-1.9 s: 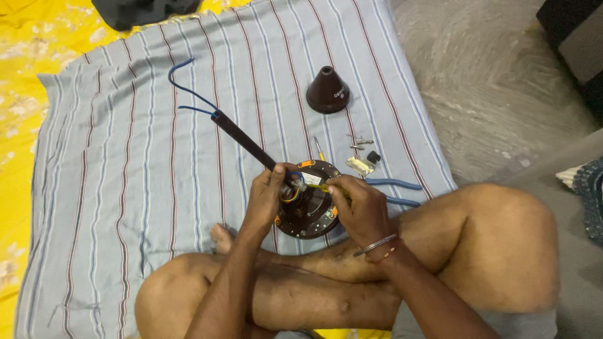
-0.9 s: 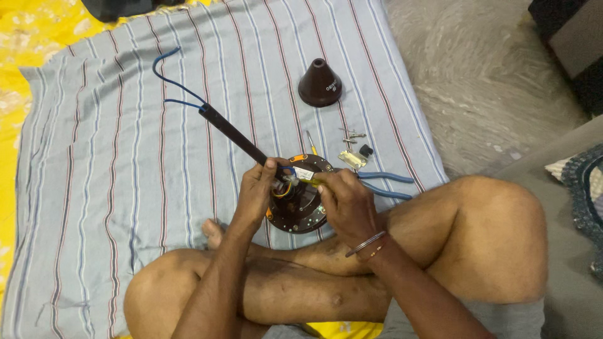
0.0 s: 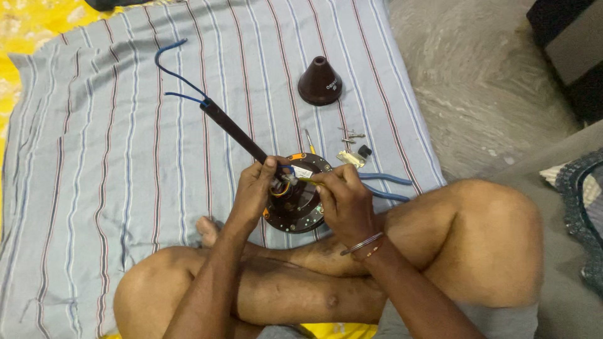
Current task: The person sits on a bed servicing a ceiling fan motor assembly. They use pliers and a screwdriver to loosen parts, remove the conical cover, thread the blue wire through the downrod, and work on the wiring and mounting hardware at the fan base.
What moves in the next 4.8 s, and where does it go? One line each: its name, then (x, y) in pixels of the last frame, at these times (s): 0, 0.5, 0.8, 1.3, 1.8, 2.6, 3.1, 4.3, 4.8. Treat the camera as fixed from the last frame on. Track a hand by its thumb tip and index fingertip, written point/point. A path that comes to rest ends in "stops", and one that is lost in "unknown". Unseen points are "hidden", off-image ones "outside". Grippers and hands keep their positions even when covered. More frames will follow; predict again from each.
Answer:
yellow tester screwdriver: (314, 180) (318, 180) (316, 181) (315, 181) (317, 182) (324, 182) (319, 163) (317, 170) (323, 163)
left hand: (272, 156)/(289, 163) (272, 156)/(288, 163) (272, 156)/(289, 163) (273, 157)/(289, 164) (275, 160)/(289, 165) (278, 162)/(286, 164) (284, 164)/(291, 161) (292, 164)/(298, 163) (293, 165)/(300, 161)
right hand: (320, 186)/(317, 177) (321, 185)/(321, 177) (321, 186)/(320, 176) (322, 184)/(322, 178) (322, 186)/(323, 174) (327, 186)/(326, 178) (314, 173)/(309, 166) (304, 177)/(304, 174) (310, 168)/(308, 168)

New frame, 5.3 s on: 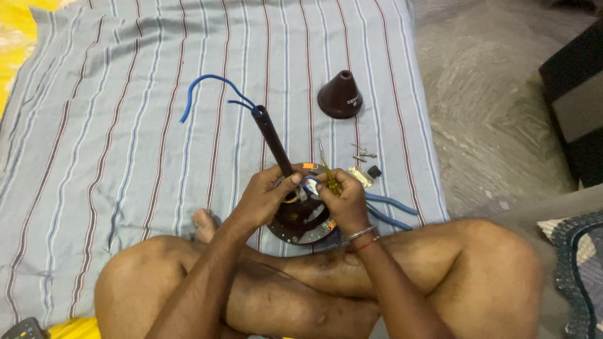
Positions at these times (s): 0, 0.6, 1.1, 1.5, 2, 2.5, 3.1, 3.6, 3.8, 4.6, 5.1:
brown ceiling fan motor with downrod: (299, 207) (297, 207) (288, 194) (288, 191) (289, 193) (290, 195) (291, 196) (291, 194) (289, 192) (284, 184) (285, 184)
yellow tester screwdriver: (332, 181) (339, 200) (323, 202) (323, 191) (325, 190) (330, 191) (328, 190) (328, 189) (326, 186) (319, 174) (320, 175)
left hand: (301, 177)/(305, 175) (295, 179)/(295, 174) (283, 150)/(284, 156) (285, 148)/(286, 153) (289, 152)/(289, 156) (291, 155)/(290, 158) (292, 156)/(291, 160) (290, 153)/(291, 158) (285, 149)/(288, 155) (274, 137)/(282, 144) (276, 137)/(283, 144)
right hand: (316, 182)/(316, 177) (335, 205)/(339, 186) (318, 202)/(325, 192) (319, 191)/(323, 181) (323, 190)/(324, 181) (325, 191)/(327, 181) (326, 192)/(328, 181) (327, 190)/(328, 179) (323, 187)/(324, 177) (315, 176)/(315, 166) (317, 176)/(316, 167)

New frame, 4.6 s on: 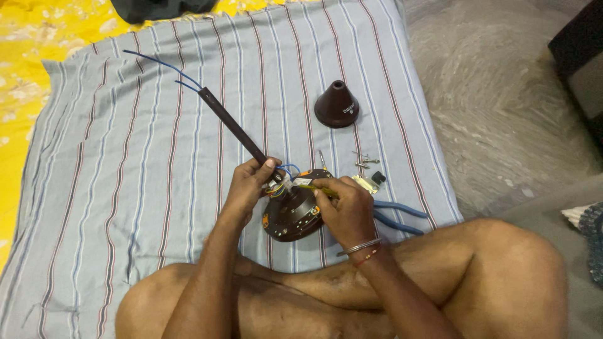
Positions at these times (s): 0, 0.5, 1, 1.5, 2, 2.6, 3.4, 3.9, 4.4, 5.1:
yellow tester screwdriver: (321, 189) (322, 190) (323, 190) (324, 191) (323, 192) (319, 191) (315, 187) (308, 187) (307, 188) (319, 190)

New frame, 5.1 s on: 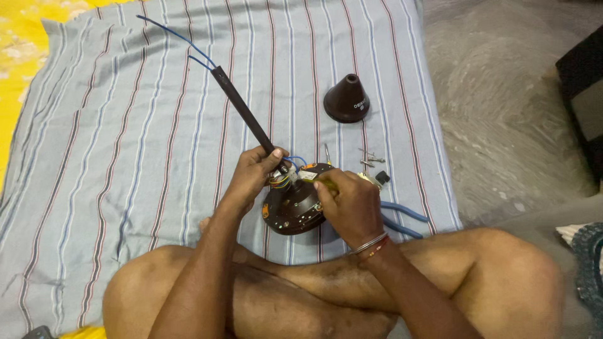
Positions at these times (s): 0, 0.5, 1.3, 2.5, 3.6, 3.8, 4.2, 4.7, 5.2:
yellow tester screwdriver: (323, 183) (327, 186) (325, 188) (309, 181) (308, 182) (309, 181) (308, 182) stops
right hand: (318, 182)/(322, 179) (317, 182)/(323, 178) (316, 185)/(321, 181) (315, 189)/(315, 181) (312, 191)/(313, 182) (314, 190)/(313, 181) (314, 188)/(315, 181) (311, 189)/(309, 181) (308, 188)/(307, 178)

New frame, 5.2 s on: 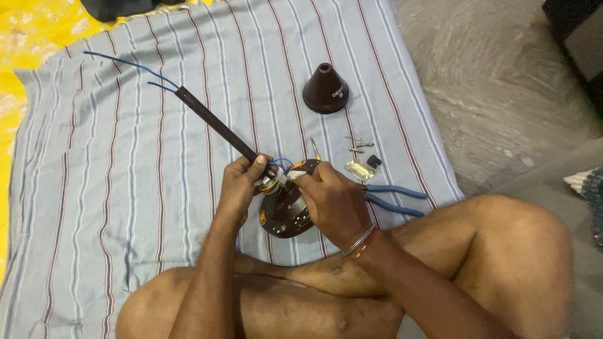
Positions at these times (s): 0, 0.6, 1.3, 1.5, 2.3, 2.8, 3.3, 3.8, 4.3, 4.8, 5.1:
right hand: (300, 187)/(297, 179) (303, 186)/(302, 177) (303, 189)/(305, 183) (303, 189)/(302, 182) (304, 189)/(297, 179) (303, 187)/(302, 180) (303, 186)/(303, 180) (306, 185)/(305, 179) stops

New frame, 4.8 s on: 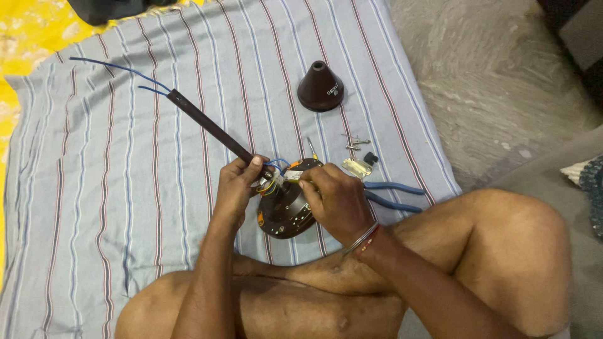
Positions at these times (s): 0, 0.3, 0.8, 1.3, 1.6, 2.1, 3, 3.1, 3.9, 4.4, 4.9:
yellow tester screwdriver: (298, 182) (297, 182) (294, 181) (293, 180) (294, 181) (292, 181) (297, 181) (296, 180) (307, 155) (295, 157) (297, 156)
left hand: (261, 152)/(270, 159) (260, 153)/(270, 160) (261, 152)/(270, 158) (262, 152)/(271, 160) (261, 152)/(270, 159) (262, 152)/(272, 159) (262, 152)/(271, 160) (262, 153)/(271, 159) (266, 150)/(274, 153) (271, 150)/(278, 152) (274, 152)/(280, 154)
right hand: (302, 183)/(306, 181) (300, 184)/(306, 182) (301, 188)/(299, 181) (301, 186)/(298, 178) (303, 186)/(304, 180) (301, 188)/(298, 178) (304, 185)/(305, 177) (307, 185)/(304, 179) (293, 171)/(298, 165) (286, 170)/(294, 170) (287, 168)/(293, 174)

